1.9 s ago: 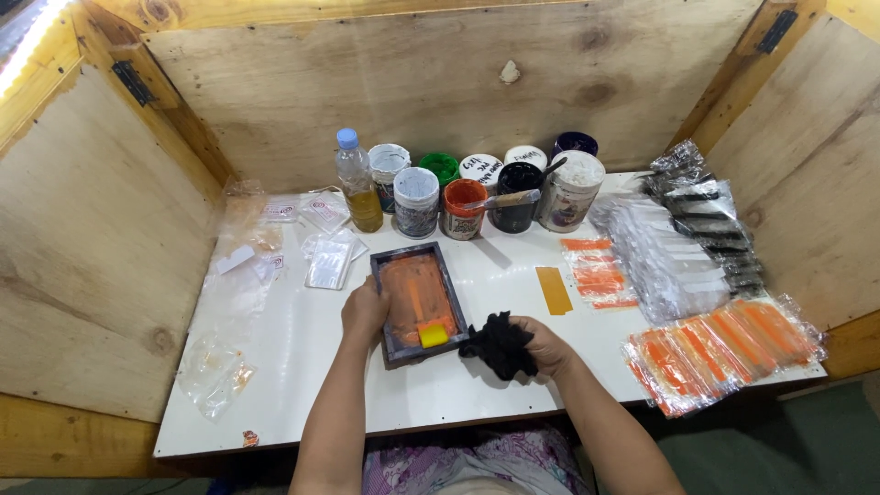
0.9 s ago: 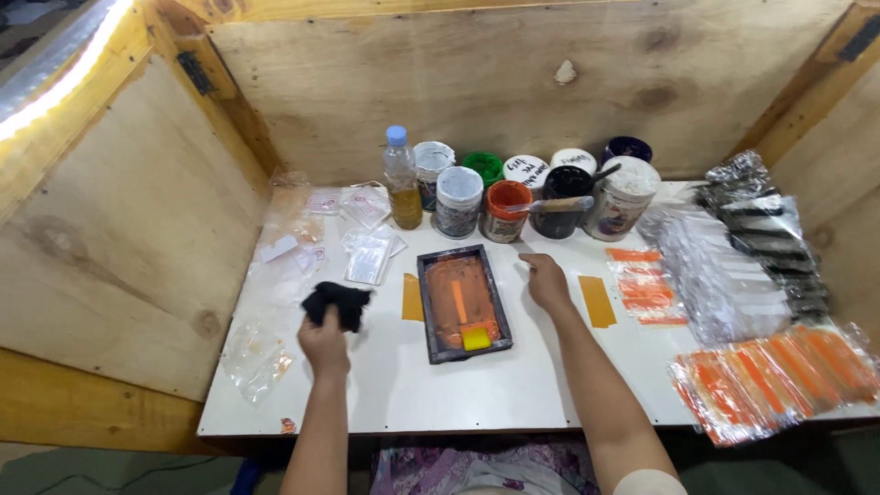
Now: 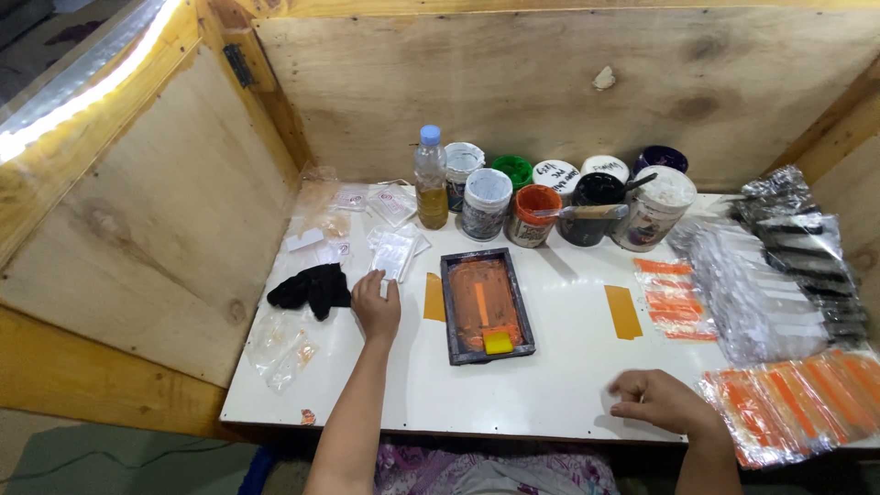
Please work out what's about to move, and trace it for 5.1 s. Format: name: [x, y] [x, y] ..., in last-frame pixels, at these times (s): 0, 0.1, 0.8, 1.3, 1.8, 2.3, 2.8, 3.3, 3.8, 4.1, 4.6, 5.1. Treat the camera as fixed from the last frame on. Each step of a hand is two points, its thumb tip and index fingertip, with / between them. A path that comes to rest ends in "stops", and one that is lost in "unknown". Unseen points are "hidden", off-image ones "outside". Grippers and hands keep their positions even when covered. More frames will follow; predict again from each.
dark screen printing frame with orange mesh: [485, 305] [485, 305] [482, 307] [451, 315] [428, 336] [416, 331] [390, 329] stops
yellow squeegee: [498, 342] [498, 342] [498, 342] [454, 355] [424, 380] [416, 373] [398, 366] stops
folded bundle of clear plastic sleeves: [390, 257] [390, 257] [390, 257] [394, 258] [393, 249] [383, 235] [483, 261] [510, 285] [516, 280] [524, 280] [515, 277] [493, 272]
left hand: [390, 283]/[383, 272] [395, 275]/[382, 264] [397, 267]/[391, 262] [392, 252]/[384, 256] [400, 267]/[372, 249] [377, 239]/[372, 237] [469, 258]/[468, 257] [498, 284]/[500, 277] [502, 284]/[499, 275] [512, 289]/[513, 277] [518, 292]/[488, 266] [492, 279]/[483, 273]
right hand: [608, 412]/[610, 392] [604, 403]/[593, 371] [505, 289]/[514, 276] [481, 306]/[483, 284] [456, 331]/[459, 305] [446, 328]/[448, 298] [509, 274]/[517, 264] [530, 282]/[530, 283] [540, 276]/[543, 276] [520, 283]/[523, 285] [531, 271]/[536, 271] [573, 263]/[566, 271]

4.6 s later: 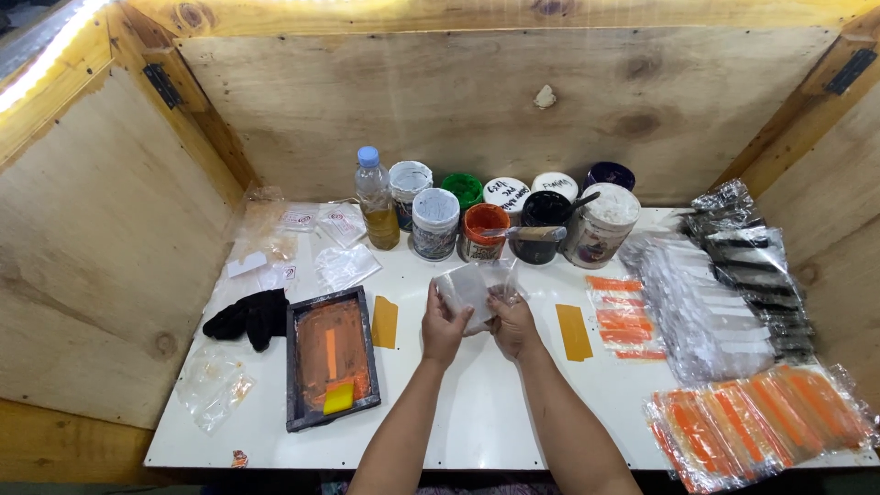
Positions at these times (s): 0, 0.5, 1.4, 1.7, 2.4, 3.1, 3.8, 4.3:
folded bundle of clear plastic sleeves: [465, 296] [446, 290] [462, 295] [456, 294] [358, 268] [326, 238] stops
long clear plastic strip: [505, 279] [509, 284] [500, 283] [497, 283] [468, 276] [466, 287] [464, 285] [470, 288]
left hand: [471, 311]/[441, 284] [445, 298]/[437, 291] [456, 302]/[451, 300] [447, 300]/[445, 296] [367, 269]/[349, 272] [421, 270]/[400, 260] [480, 326]/[469, 303] [453, 317]/[449, 300]
right hand: [479, 290]/[484, 290] [527, 279]/[520, 287] [479, 301]/[493, 280] [488, 294]/[504, 273] [518, 283]/[528, 277] [512, 284]/[525, 270] [522, 279]/[538, 263] [538, 283]/[558, 274]

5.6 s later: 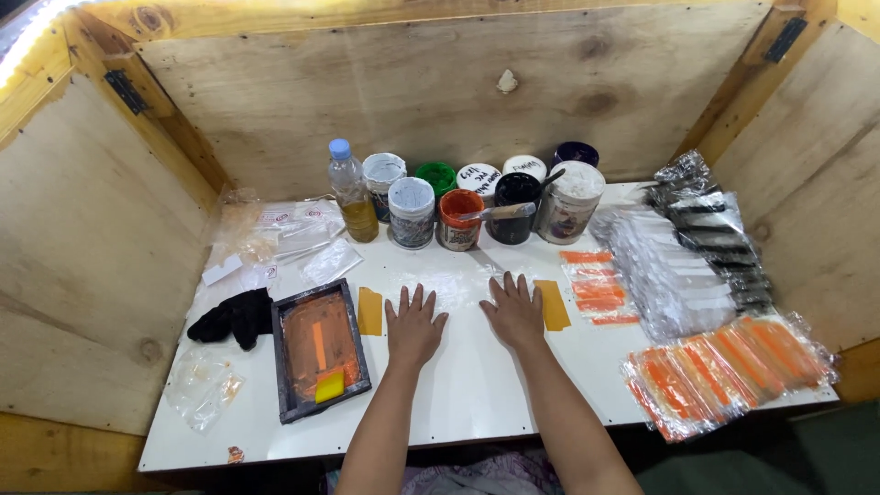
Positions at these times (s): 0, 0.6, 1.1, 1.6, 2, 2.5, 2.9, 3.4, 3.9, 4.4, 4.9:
long clear plastic strip: [458, 293] [449, 320] [448, 319] [448, 320] [451, 319] [454, 317] [451, 310] stops
left hand: [445, 312]/[434, 297] [445, 340]/[433, 321] [442, 336]/[428, 321] [442, 335]/[426, 317] [441, 334]/[425, 319] [441, 334]/[424, 318] [418, 325]/[409, 311] [419, 326]/[410, 312] [417, 325]/[408, 311] [417, 321]/[408, 312] [408, 317]/[404, 308]
right hand: [483, 299]/[491, 282] [489, 327]/[502, 308] [487, 325]/[502, 307] [489, 326]/[505, 307] [491, 325]/[505, 310] [498, 319]/[508, 309] [563, 301]/[565, 295] [538, 309]/[561, 287] [540, 309]/[561, 288] [528, 305]/[530, 310] [540, 304]/[534, 293]

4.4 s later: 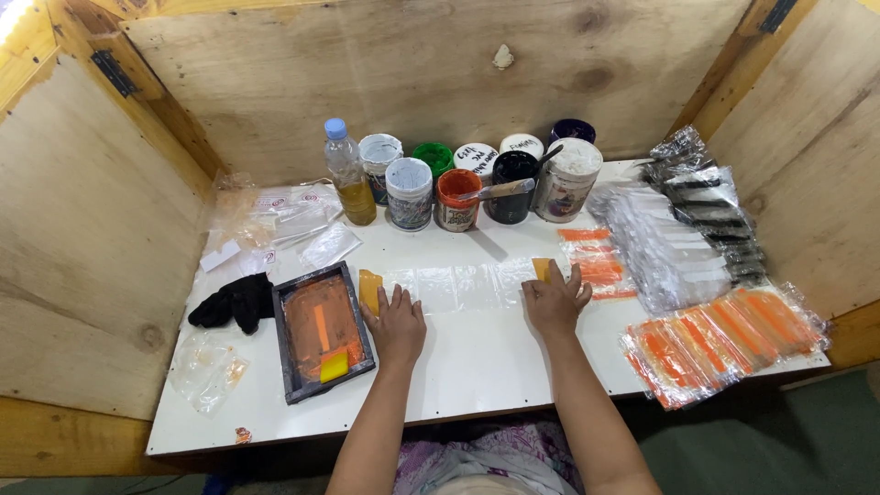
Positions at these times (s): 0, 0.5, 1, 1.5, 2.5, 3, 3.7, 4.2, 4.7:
dark screen printing frame with orange mesh: [322, 331] [322, 331] [320, 331] [328, 330] [516, 291] [524, 283] stops
yellow squeegee: [334, 366] [334, 366] [334, 366] [341, 368] [525, 329] [536, 319] stops
left hand: [417, 301]/[407, 292] [408, 297]/[404, 289] [294, 331]/[271, 328] [293, 338]/[281, 331] [482, 285]/[470, 277] [486, 295]/[483, 271] [492, 300]/[480, 273] stops
right hand: [526, 283]/[528, 287] [539, 281]/[532, 270] [563, 272]/[558, 267] [555, 271]/[552, 268] [552, 307]/[548, 300] [558, 297]/[556, 292] [557, 302]/[556, 292] [558, 302]/[559, 285] [559, 303]/[558, 295]

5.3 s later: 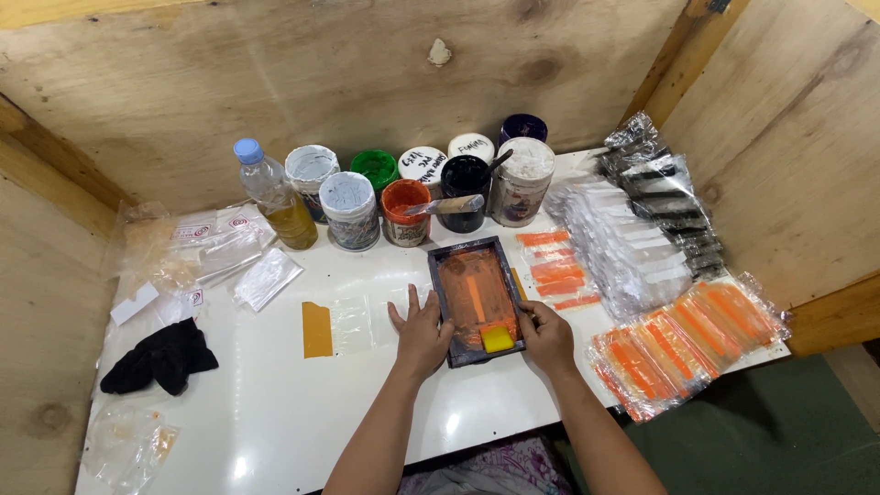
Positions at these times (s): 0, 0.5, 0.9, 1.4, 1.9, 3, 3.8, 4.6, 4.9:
dark screen printing frame with orange mesh: [477, 300] [476, 300] [476, 301] [477, 302] [484, 299] [526, 287] [514, 281] [548, 277] [496, 294]
yellow squeegee: [496, 337] [496, 338] [495, 338] [496, 338] [502, 337] [546, 327] [533, 322] [564, 320] [515, 333]
left hand: [450, 321]/[437, 298] [448, 320]/[437, 296] [447, 321]/[435, 297] [447, 321]/[435, 296] [443, 321]/[435, 295] [436, 324]/[437, 297] [441, 321]/[443, 299] [486, 351]/[481, 324] [455, 318]/[453, 297]
right hand: [522, 315]/[519, 308] [521, 314]/[519, 303] [521, 314]/[517, 304] [520, 315]/[518, 304] [527, 315]/[527, 303] [564, 318]/[568, 306] [554, 308]/[555, 297] [591, 307]/[595, 296] [541, 316]/[542, 306]

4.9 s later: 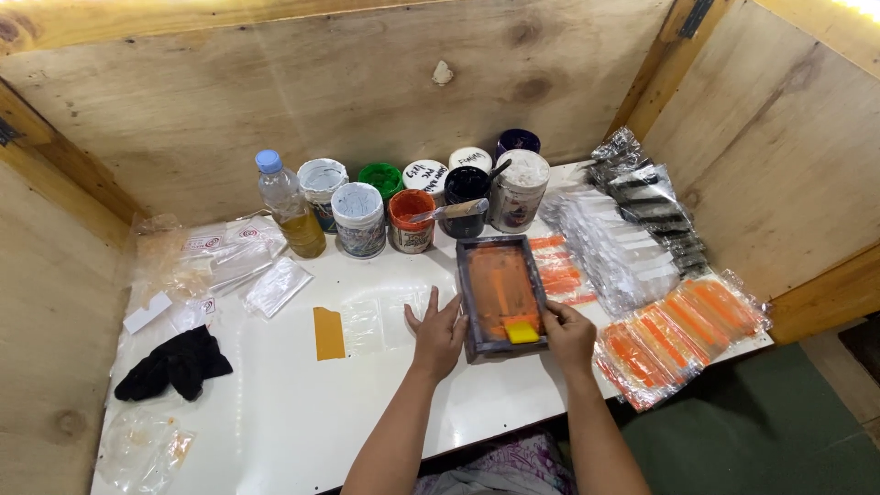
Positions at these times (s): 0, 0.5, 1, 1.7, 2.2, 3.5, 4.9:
dark screen printing frame with orange mesh: [502, 294] [489, 302] stops
yellow squeegee: [521, 331] [508, 338] [508, 337] [506, 340] [506, 340] [502, 343] [502, 335]
left hand: [465, 316]/[462, 297] [463, 314]/[453, 309] [457, 312]/[452, 311] [452, 315]/[450, 315] [456, 316]/[457, 303] [479, 365]/[456, 305] [477, 366]/[456, 306]
right hand: [545, 313]/[545, 304] [530, 318]/[530, 308] [529, 317]/[528, 309] [528, 318]/[527, 311] [529, 318]/[527, 315] [517, 354]/[509, 342] [512, 339]/[512, 344]

